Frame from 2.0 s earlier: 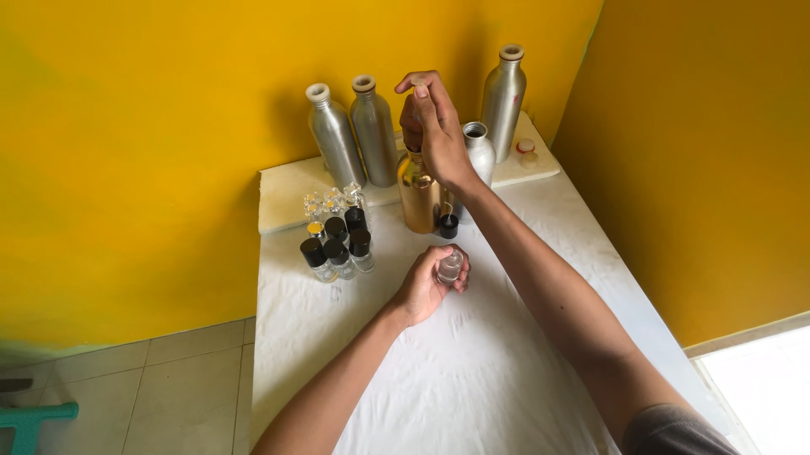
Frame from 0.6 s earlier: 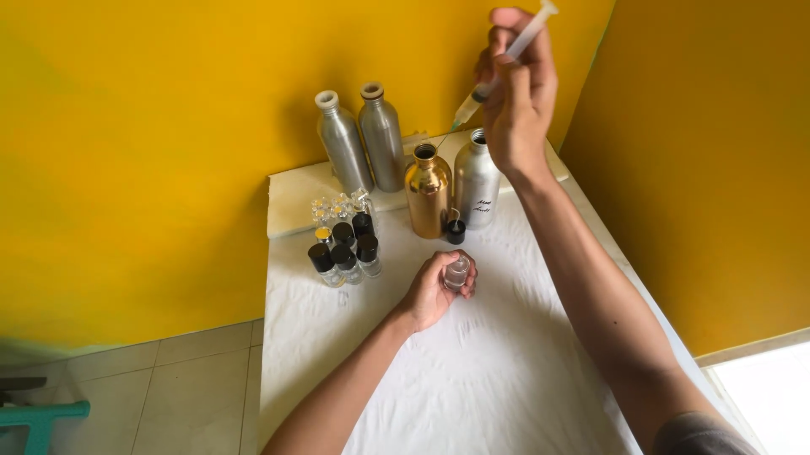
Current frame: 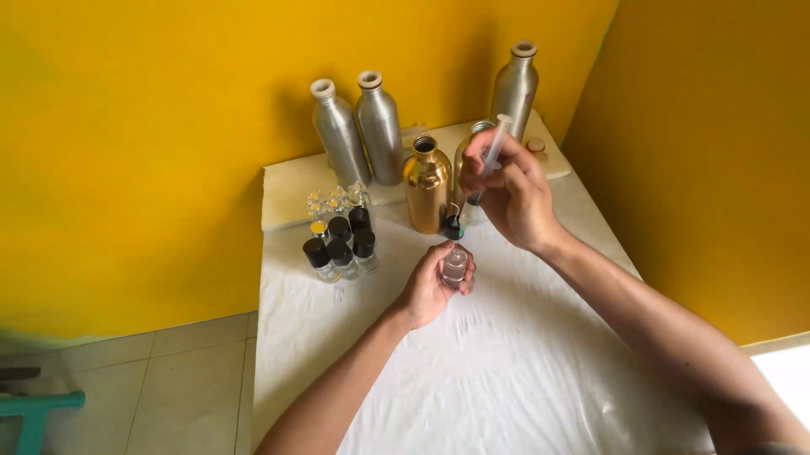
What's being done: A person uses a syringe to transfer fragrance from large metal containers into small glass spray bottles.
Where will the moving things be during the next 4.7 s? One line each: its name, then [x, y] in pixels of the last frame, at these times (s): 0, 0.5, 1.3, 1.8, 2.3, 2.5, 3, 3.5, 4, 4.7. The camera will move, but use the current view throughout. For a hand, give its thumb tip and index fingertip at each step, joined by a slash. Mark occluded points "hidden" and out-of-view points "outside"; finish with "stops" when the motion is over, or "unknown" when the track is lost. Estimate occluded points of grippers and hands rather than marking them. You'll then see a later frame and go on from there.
clear plastic syringe: [485, 171] [476, 176] [494, 188] [495, 187] [488, 187] [481, 190] [472, 194] [459, 198] [462, 205] [471, 198]
left hand: [449, 238]/[468, 263] [453, 243]/[467, 263] [458, 254]/[465, 276] [458, 251]/[464, 274] [460, 251]/[463, 272] [460, 251]/[465, 273] [457, 249]/[465, 270] [453, 248]/[465, 269] [453, 247]/[466, 268] [458, 251]/[468, 272]
right hand: [487, 184]/[467, 145] [477, 185]/[457, 154] [529, 130]/[512, 197] [520, 139]/[512, 193] [514, 135]/[503, 190] [505, 136]/[492, 194] [492, 143]/[459, 182] [470, 161]/[439, 157] [473, 157]/[443, 160] [488, 146]/[461, 150]

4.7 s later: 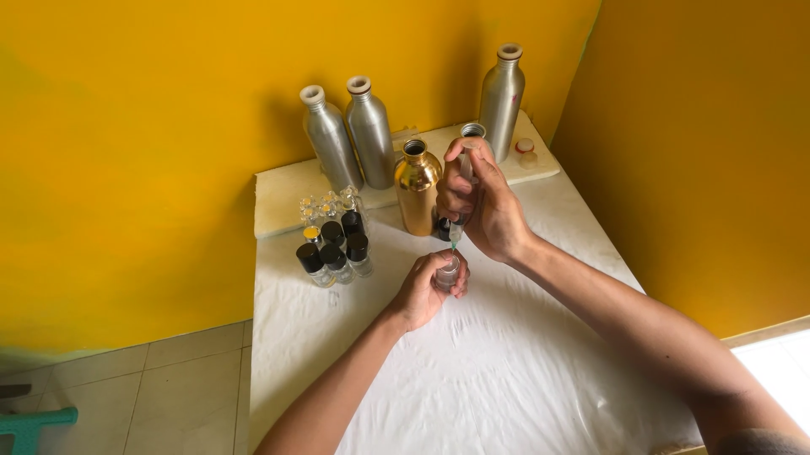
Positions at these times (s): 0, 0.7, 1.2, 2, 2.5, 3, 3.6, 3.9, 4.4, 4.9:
clear plastic syringe: [461, 200] [471, 203] [484, 201] [457, 199] [471, 160] [420, 93] [411, 123] stops
right hand: [476, 148]/[450, 153] [492, 143]/[476, 203] [508, 142]/[500, 190] [464, 186]/[446, 174] [489, 115]/[468, 124] [426, 61]/[407, 72] [413, 99]/[390, 117] [420, 93]/[403, 100] [415, 94]/[398, 110] [414, 90]/[393, 104]

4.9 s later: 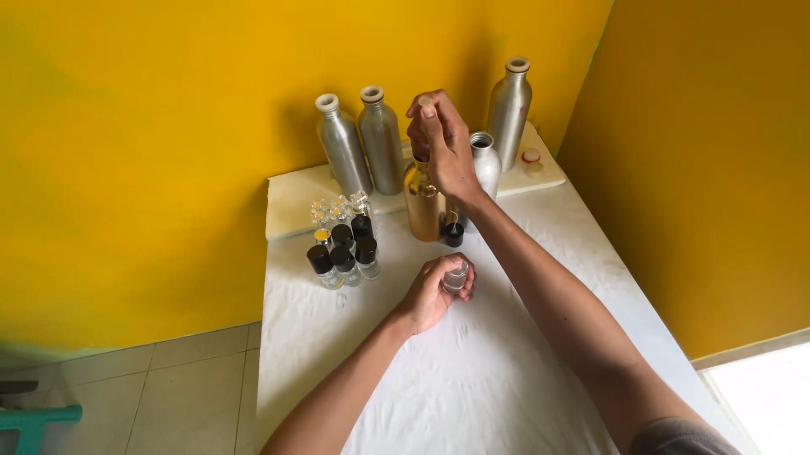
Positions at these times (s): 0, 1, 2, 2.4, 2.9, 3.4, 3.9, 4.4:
clear plastic syringe: [427, 129] [425, 129] [444, 108] [521, 66] [494, 176] [491, 185] [469, 199] [488, 194]
right hand: [430, 102]/[408, 114] [426, 103]/[411, 114] [448, 82]/[438, 68] [526, 42]/[521, 5] [522, 137]/[468, 179] [536, 140]/[497, 199] [512, 156]/[471, 216] [520, 144]/[500, 208]

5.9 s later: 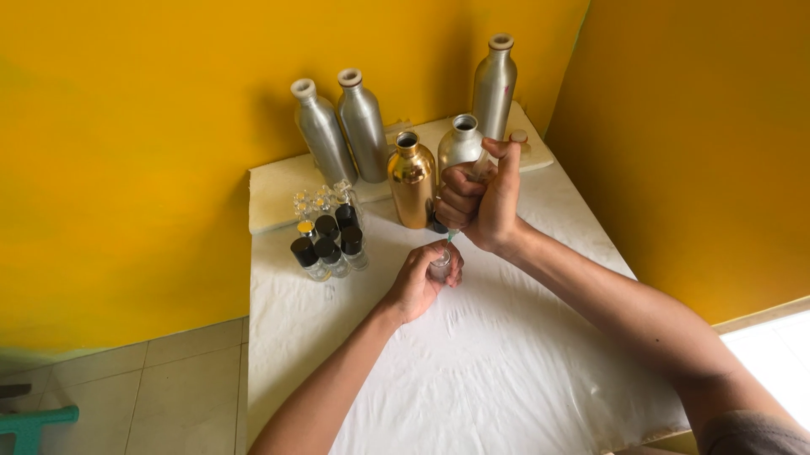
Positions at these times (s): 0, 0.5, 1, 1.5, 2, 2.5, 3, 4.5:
clear plastic syringe: [473, 187] [446, 188] [456, 193] [449, 198] [453, 189] [452, 189] [474, 186] [463, 103]
right hand: [489, 138]/[486, 187] [450, 171]/[432, 169] [467, 153]/[454, 159] [461, 152]/[440, 153] [472, 141]/[450, 140] [484, 153]/[435, 155] [498, 127]/[487, 185] [484, 60]/[461, 84]

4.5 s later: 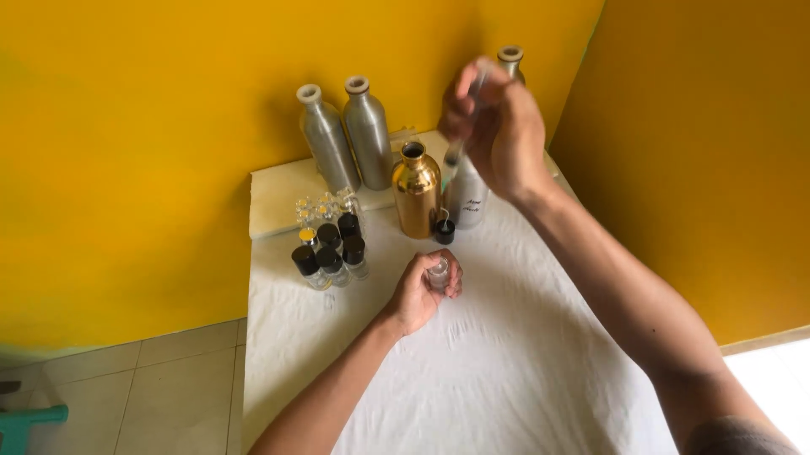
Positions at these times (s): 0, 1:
clear plastic syringe: [466, 120] [414, 124]
right hand: [488, 77]/[464, 101] [415, 98]/[400, 110]

